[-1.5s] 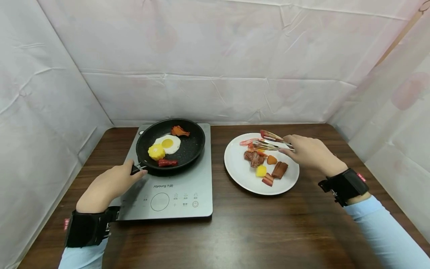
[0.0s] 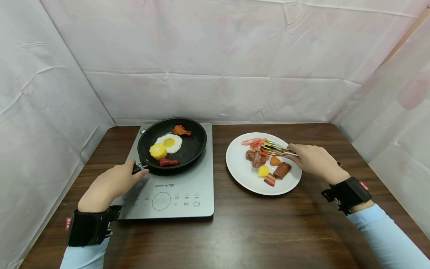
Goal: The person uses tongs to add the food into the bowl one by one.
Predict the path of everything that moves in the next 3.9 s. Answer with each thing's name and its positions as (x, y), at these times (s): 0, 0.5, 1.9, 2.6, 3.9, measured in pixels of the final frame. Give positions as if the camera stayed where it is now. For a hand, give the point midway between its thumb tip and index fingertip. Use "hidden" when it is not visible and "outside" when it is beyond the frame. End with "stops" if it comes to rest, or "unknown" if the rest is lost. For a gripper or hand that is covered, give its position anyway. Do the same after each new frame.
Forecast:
metal tongs: (287, 151) (289, 150) (289, 147) (273, 140) (214, 137)
small corn cob piece: (267, 145) (269, 143) (268, 138) (249, 135) (187, 137)
right hand: (288, 154) (290, 154) (291, 149) (275, 144) (215, 139)

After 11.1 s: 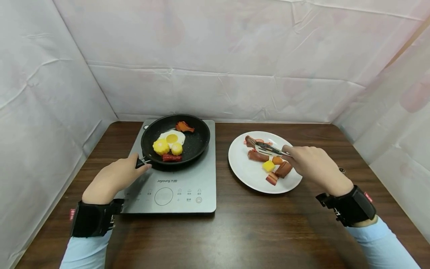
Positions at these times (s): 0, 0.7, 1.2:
metal tongs: (281, 153) (260, 136) (228, 126)
marbled brown meat slice: (253, 143) (230, 126) (200, 120)
right hand: (287, 159) (263, 142) (233, 132)

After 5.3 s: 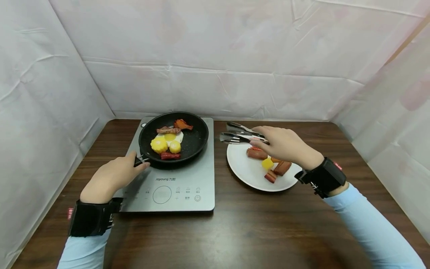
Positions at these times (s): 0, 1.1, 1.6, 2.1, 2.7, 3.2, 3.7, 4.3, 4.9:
metal tongs: (252, 136) (282, 151) (280, 151) (278, 152) (277, 152) (275, 150) (269, 140) (253, 130) (225, 127)
brown sausage: (257, 153) (257, 153) (257, 153) (256, 153) (255, 154) (253, 153) (245, 141) (229, 130) (203, 127)
right hand: (251, 137) (279, 152) (278, 154) (276, 153) (276, 154) (275, 152) (267, 141) (251, 131) (222, 127)

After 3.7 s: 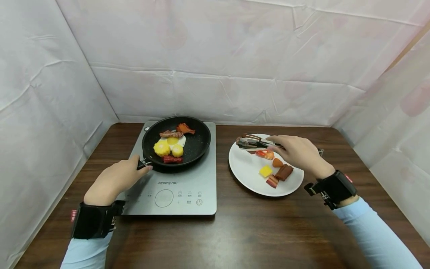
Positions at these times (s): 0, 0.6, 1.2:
metal tongs: (270, 144) (254, 134) (227, 130)
brown sausage: (247, 145) (231, 134) (206, 131)
right hand: (268, 145) (252, 135) (224, 131)

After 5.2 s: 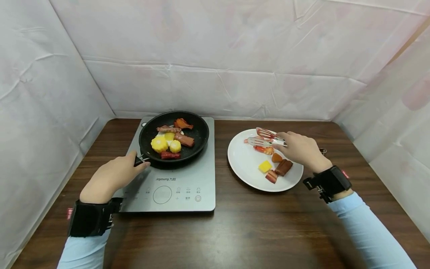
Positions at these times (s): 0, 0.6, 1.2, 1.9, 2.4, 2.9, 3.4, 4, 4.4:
metal tongs: (279, 140) (275, 139) (276, 139) (278, 139) (277, 139) (276, 137) (266, 130) (233, 122) (211, 121)
pink crab stick: (253, 140) (250, 139) (251, 135) (253, 134) (252, 134) (250, 130) (236, 124) (203, 118) (181, 120)
right hand: (275, 141) (273, 141) (275, 141) (276, 142) (276, 142) (274, 139) (262, 131) (231, 124) (208, 121)

